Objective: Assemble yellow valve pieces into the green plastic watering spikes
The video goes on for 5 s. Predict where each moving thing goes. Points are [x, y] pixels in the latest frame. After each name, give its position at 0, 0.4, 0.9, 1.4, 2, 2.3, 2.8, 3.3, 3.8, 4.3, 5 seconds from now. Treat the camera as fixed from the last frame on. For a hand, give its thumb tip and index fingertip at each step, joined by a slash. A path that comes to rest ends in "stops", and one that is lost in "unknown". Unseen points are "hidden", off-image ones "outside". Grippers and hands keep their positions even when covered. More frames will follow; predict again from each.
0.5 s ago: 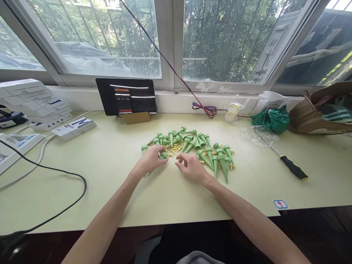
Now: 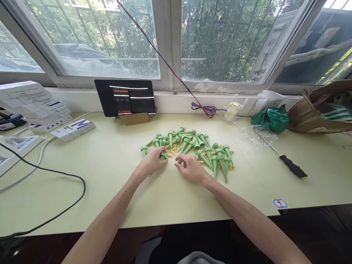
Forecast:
green plastic watering spike: [159, 162] [162, 165] [167, 165] [168, 165] [167, 158] [173, 159] [173, 159] [175, 159] stops
small yellow valve piece: hidden [175, 162] [177, 162] [179, 160] [179, 154] stops
left hand: [166, 160]/[166, 156] [172, 163]/[170, 160] [180, 164]/[175, 163] [181, 161]/[178, 161] [173, 145]/[174, 150] [175, 147]/[179, 149] [175, 148]/[180, 149] [176, 149]/[181, 151] [178, 151]/[182, 152] stops
right hand: [176, 164]/[175, 163] [176, 164]/[175, 162] [176, 168]/[175, 164] [178, 162]/[178, 166] [179, 154]/[179, 158] [181, 151]/[180, 154] [180, 153]/[180, 154] [180, 152]/[181, 154] [180, 153]/[183, 156] stops

